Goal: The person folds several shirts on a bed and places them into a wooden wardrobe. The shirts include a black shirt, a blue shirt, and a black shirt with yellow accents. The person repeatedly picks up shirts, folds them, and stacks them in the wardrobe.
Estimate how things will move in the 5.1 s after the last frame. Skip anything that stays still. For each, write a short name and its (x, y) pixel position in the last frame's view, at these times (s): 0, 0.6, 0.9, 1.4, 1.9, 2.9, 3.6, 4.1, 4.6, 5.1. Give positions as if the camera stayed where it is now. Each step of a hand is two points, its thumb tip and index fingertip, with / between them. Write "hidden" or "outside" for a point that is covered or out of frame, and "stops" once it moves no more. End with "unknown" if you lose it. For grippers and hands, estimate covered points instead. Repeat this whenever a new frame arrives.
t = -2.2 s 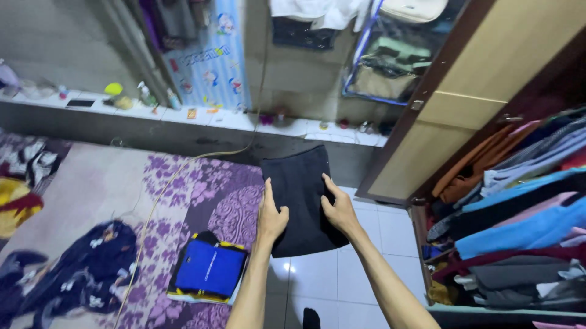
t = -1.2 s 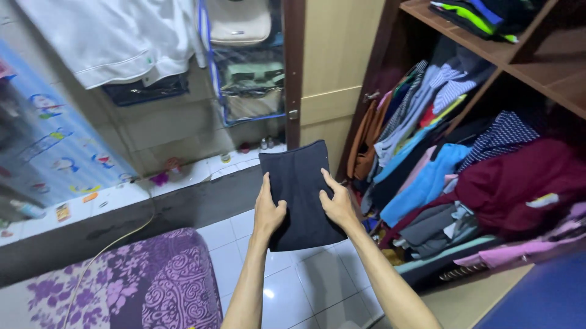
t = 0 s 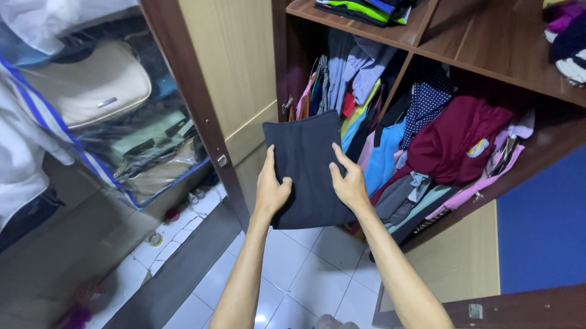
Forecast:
folded plain black shirt: (307, 171) (320, 117) (330, 74) (343, 8) outside outside outside outside outside outside
left hand: (285, 180)/(272, 144) (297, 126)/(288, 87) (304, 83)/(297, 40) (309, 15)/outside outside outside outside outside outside outside
right hand: (332, 164)/(332, 142) (349, 115)/(352, 93) (359, 73)/(365, 50) (375, 6)/outside outside outside outside outside outside outside

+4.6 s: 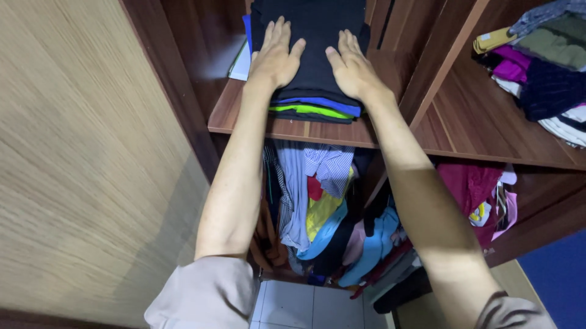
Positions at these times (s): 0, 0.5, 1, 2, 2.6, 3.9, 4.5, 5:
left hand: (302, 40)/(288, 21) (307, 53)/(289, 35) (305, 79)/(296, 60) (309, 132)/(286, 103) (319, 187)/(286, 161) outside/(239, 308) outside outside
right hand: (330, 47)/(341, 31) (341, 64)/(352, 50) (350, 88)/(358, 68) (348, 146)/(366, 112) (362, 190)/(375, 152) (355, 298)/(362, 251) outside/(342, 289) outside/(318, 312)

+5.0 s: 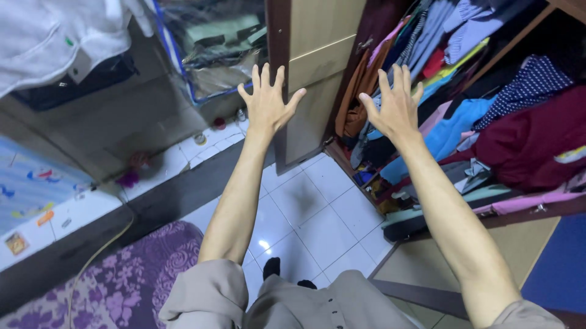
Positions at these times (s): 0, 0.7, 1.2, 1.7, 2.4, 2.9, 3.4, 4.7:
left hand: (303, 91)/(283, 69) (263, 139)/(234, 121) (234, 190)/(202, 177) (205, 277)/(165, 266) outside outside outside outside
right hand: (362, 95)/(379, 72) (323, 120)/(333, 94) (290, 154)/(295, 126) (265, 216)/(266, 185) (218, 309)/(209, 275) outside/(164, 312) outside outside

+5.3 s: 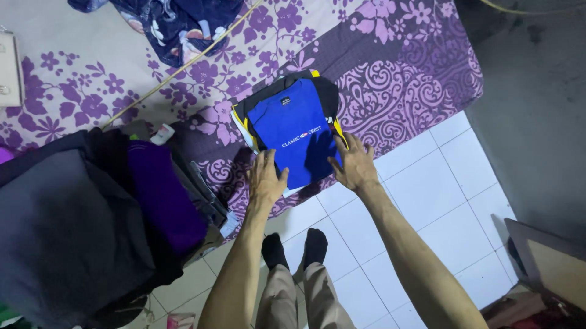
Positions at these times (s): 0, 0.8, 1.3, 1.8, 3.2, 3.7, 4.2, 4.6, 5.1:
folded blue shirt with white lettering: (295, 134) (295, 134) (294, 138) (297, 151) (304, 175) (319, 178) (355, 197) (420, 219) (551, 306)
left hand: (287, 169)/(274, 150) (294, 166)/(275, 155) (286, 165)/(279, 165) (283, 167)/(277, 165) (287, 183)/(273, 155) (299, 185)/(282, 151) (328, 197)/(309, 152) (379, 218)/(359, 152) (479, 301)/(503, 207)
right hand: (328, 159)/(335, 137) (311, 165)/(326, 135) (316, 158)/(319, 149) (322, 166)/(317, 146) (326, 177)/(326, 152) (341, 182)/(344, 151) (388, 200)/(396, 164) (467, 223)/(489, 178) outside

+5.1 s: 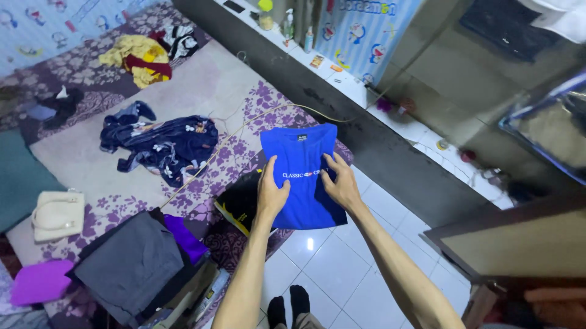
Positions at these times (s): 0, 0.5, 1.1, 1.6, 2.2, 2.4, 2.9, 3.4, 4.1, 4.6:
folded blue shirt with white lettering: (302, 176) (324, 177) (380, 180) (443, 195) (526, 225) (554, 239) outside outside outside outside
left hand: (287, 182)/(275, 154) (305, 178)/(299, 147) (357, 176)/(362, 143) (417, 184)/(431, 154) (500, 208)/(523, 180) (528, 221)/(553, 194) outside outside outside outside
right hand: (324, 172)/(324, 153) (349, 172)/(352, 152) (410, 183)/(418, 165) (477, 202)/(488, 185) (565, 242)/(583, 228) outside outside outside outside outside

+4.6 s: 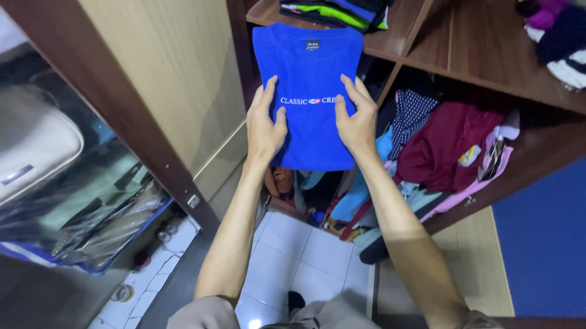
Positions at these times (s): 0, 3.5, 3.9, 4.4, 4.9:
folded blue shirt with white lettering: (309, 99) outside outside outside outside
left hand: (282, 109)/(276, 74) outside outside outside outside
right hand: (341, 97)/(343, 75) outside outside outside outside

